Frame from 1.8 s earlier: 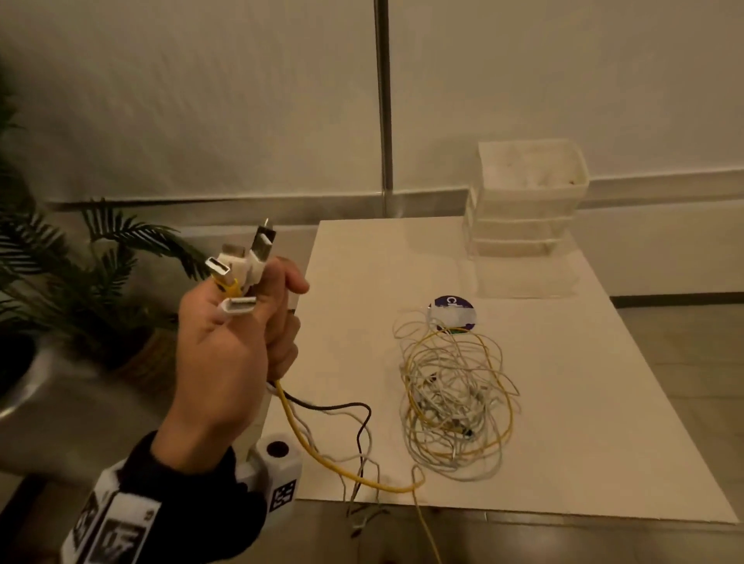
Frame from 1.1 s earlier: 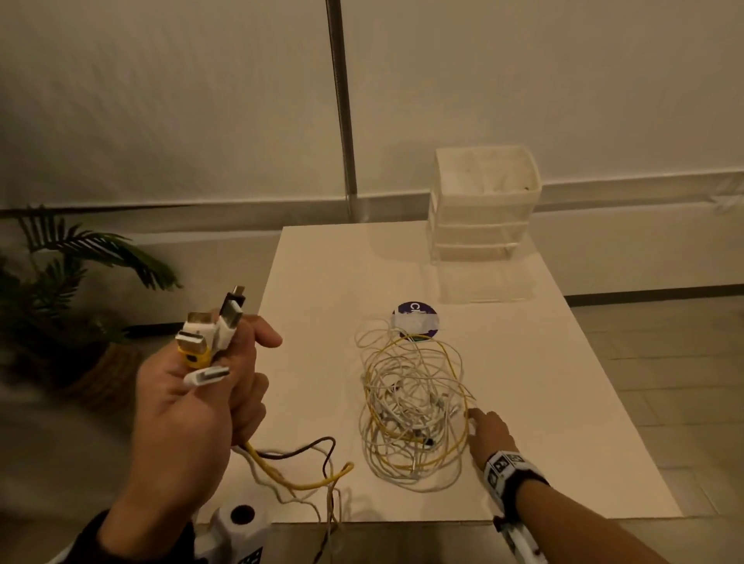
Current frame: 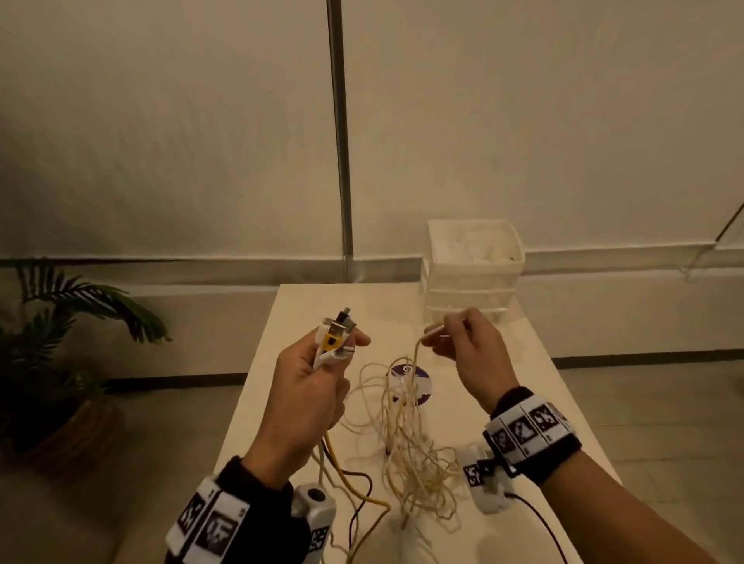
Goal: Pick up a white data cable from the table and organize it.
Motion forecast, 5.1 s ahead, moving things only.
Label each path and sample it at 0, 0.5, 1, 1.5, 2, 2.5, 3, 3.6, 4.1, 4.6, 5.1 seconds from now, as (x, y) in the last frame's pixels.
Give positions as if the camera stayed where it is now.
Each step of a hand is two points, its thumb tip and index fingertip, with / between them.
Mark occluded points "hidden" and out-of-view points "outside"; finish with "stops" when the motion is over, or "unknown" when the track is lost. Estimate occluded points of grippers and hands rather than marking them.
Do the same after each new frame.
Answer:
bundle of yellow, white and black cables: (334, 344) (309, 325) (296, 323) (337, 320) (332, 332) (223, 308) (374, 369) (358, 352) (280, 312) (205, 300) (177, 303)
white data cable: (413, 390) (387, 375) (444, 250) (393, 369) (362, 356) (338, 389) (447, 415) (404, 362) (364, 335) (337, 327) (324, 324)
yellow data cable: (416, 454) (398, 468) (395, 441) (396, 457) stops
left hand: (345, 336)/(366, 344) (328, 319)/(348, 310) (307, 316)/(340, 324) (373, 326)/(372, 329) (347, 331)/(363, 350) (246, 295)/(277, 324) (395, 375)/(388, 386) (369, 358)/(365, 375) (308, 308)/(306, 339) (246, 288)/(252, 300) (209, 293)/(223, 299)
right hand: (449, 315)/(444, 331) (414, 303)/(407, 298) (528, 128)/(520, 124) (377, 317)/(375, 322) (359, 365)/(358, 368) (365, 403)/(377, 416) (399, 398)/(396, 401) (401, 383)/(408, 396) (410, 393)/(415, 402) (434, 407)/(431, 405) (454, 432)/(469, 431)

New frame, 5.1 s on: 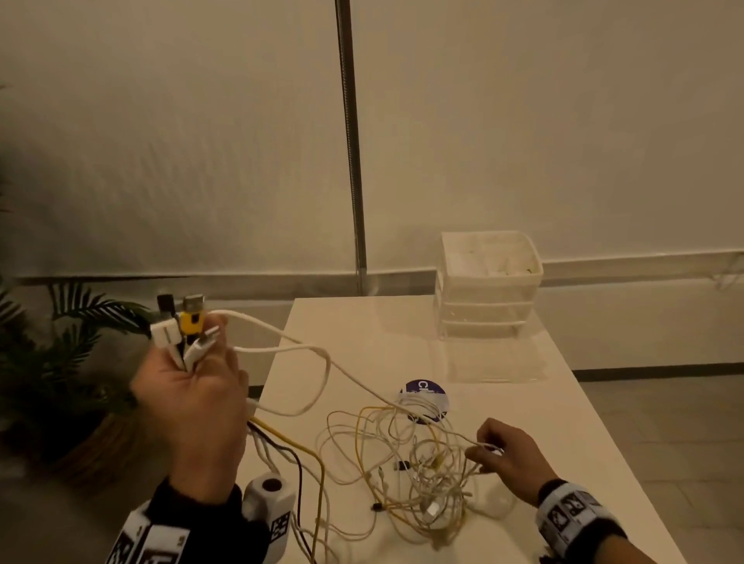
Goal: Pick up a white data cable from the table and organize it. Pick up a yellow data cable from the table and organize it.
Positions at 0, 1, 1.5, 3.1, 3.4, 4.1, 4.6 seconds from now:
bundle of yellow, white and black cables: (186, 335) (393, 396) (355, 358) hidden hidden (209, 444) (372, 344)
white data cable: (329, 361) (429, 404) (402, 390) hidden hidden hidden hidden
white data cable: hidden hidden hidden (422, 498) (422, 498) (411, 481) (402, 418)
left hand: (217, 324)/(232, 329) (419, 409)/(399, 412) (360, 360)/(368, 378) unknown
right hand: (472, 455)/(487, 454) (411, 410)/(416, 407) (426, 432)/(432, 440) unknown

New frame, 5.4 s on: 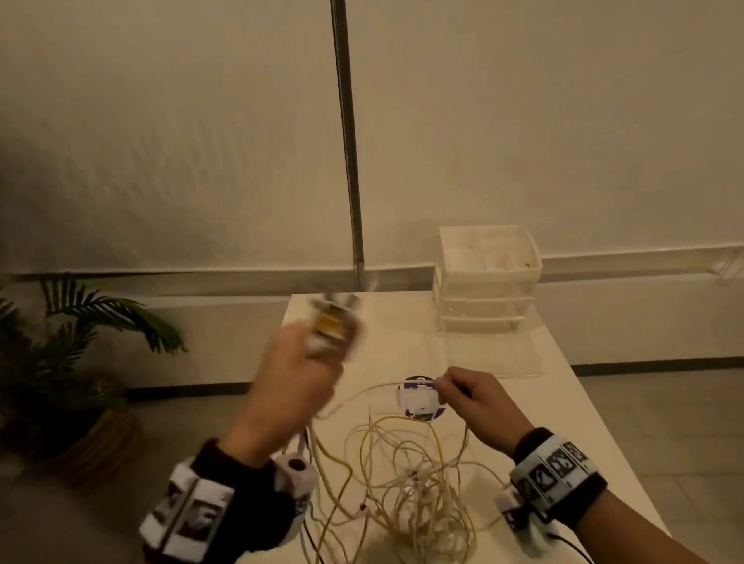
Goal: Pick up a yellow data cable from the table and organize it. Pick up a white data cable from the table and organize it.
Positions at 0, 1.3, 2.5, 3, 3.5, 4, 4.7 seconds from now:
bundle of yellow, white and black cables: (331, 326) (405, 356) (322, 332) (270, 376) (216, 422) (156, 472) (335, 365)
white data cable: (378, 387) (428, 408) (390, 394) hidden hidden hidden hidden
white data cable: (337, 547) (337, 547) (337, 547) (337, 547) (337, 547) (328, 539) (287, 462)
left hand: (357, 321)/(355, 358) (394, 364)/(411, 378) (333, 332)/(349, 347) unknown
right hand: (436, 382)/(444, 405) (430, 366)/(424, 392) (439, 462)/(432, 490) unknown

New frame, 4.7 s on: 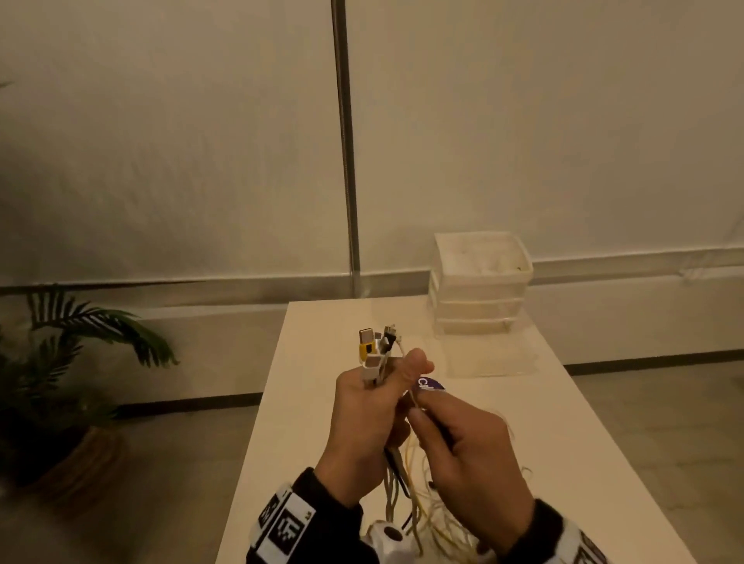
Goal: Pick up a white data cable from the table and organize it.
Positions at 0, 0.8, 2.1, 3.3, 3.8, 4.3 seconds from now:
bundle of yellow, white and black cables: (375, 354) (438, 386) (445, 371) (321, 351) hidden hidden
white data cable: (413, 401) (493, 429) (478, 412) (431, 412) hidden hidden
left hand: (419, 354)/(433, 374) (467, 396)/(466, 395) (471, 381)/(480, 391) (357, 350)/(355, 360) unknown
right hand: (410, 411)/(396, 406) (459, 375)/(474, 396) (470, 358)/(463, 374) (540, 532)/(541, 559) unknown

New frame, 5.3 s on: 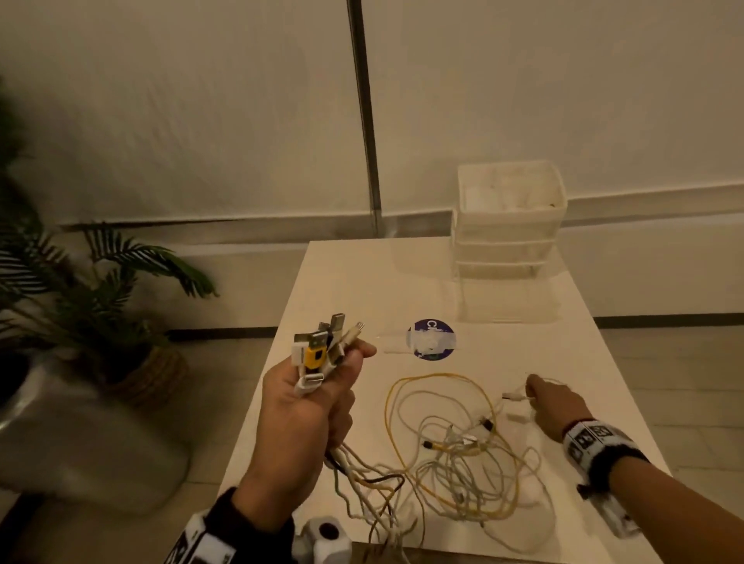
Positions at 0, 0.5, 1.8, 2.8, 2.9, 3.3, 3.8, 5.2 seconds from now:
bundle of yellow, white and black cables: (319, 355) (340, 280) (277, 266) (207, 245) (157, 241) (210, 254) (365, 271) (304, 221)
white data cable: (517, 398) (428, 302) (385, 305) (349, 268) (317, 270) (379, 296) (395, 337) (361, 196)
white data cable: (463, 477) (463, 477) (463, 477) (463, 477) (463, 477) (463, 477) (463, 477) (416, 414)
yellow data cable: (451, 442) (451, 442) (451, 442) (451, 442) (451, 442) (451, 442) (451, 442) (428, 369)
left hand: (351, 360)/(373, 353) (368, 269)/(396, 259) (321, 285)/(314, 291) (234, 219)/(251, 256) (177, 207)/(197, 257) (237, 268)/(241, 281) (356, 270)/(378, 289) (296, 222)/(314, 230)
right hand: (536, 403)/(530, 400) (419, 289)/(400, 303) (405, 258)/(417, 282) (425, 275)/(428, 290) (434, 292)/(438, 307) (507, 281)/(514, 310) (412, 253)/(415, 287) (384, 188)/(383, 198)

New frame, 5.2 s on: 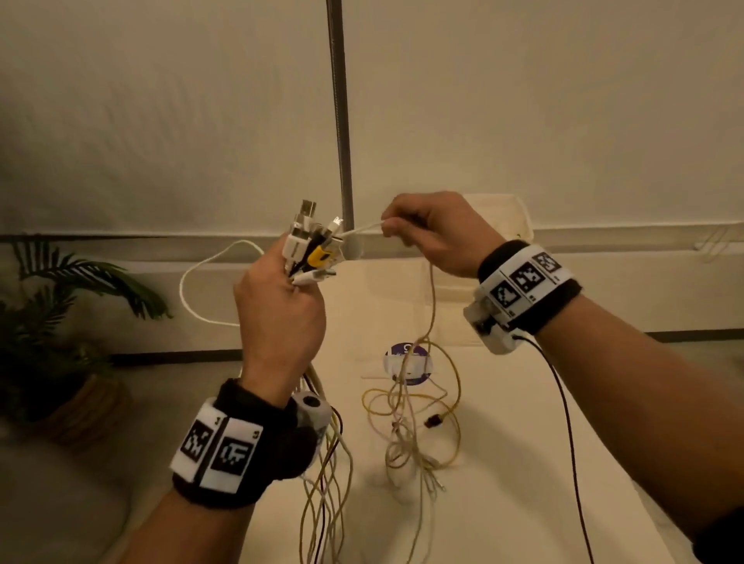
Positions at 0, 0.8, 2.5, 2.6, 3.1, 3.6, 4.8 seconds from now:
bundle of yellow, white and black cables: (313, 255) (206, 232) (76, 450) (108, 466) (62, 518) (150, 466) (306, 320)
white data cable: (366, 229) (350, 253) outside outside hidden hidden hidden
white data cable: (407, 448) (422, 405) (422, 405) (422, 405) (422, 405) (422, 405) (387, 358)
yellow data cable: (421, 401) (471, 420) stops
left hand: (301, 254)/(327, 265) (224, 229)/(237, 242) (126, 418)/(185, 443) (168, 432)/(221, 465) outside/(15, 519) (8, 414)/(83, 472) (338, 304)/(378, 307)
right hand: (387, 221)/(383, 230) (452, 325)/(454, 340) outside/(429, 556) outside/(346, 501) outside outside (374, 334)/(369, 338)

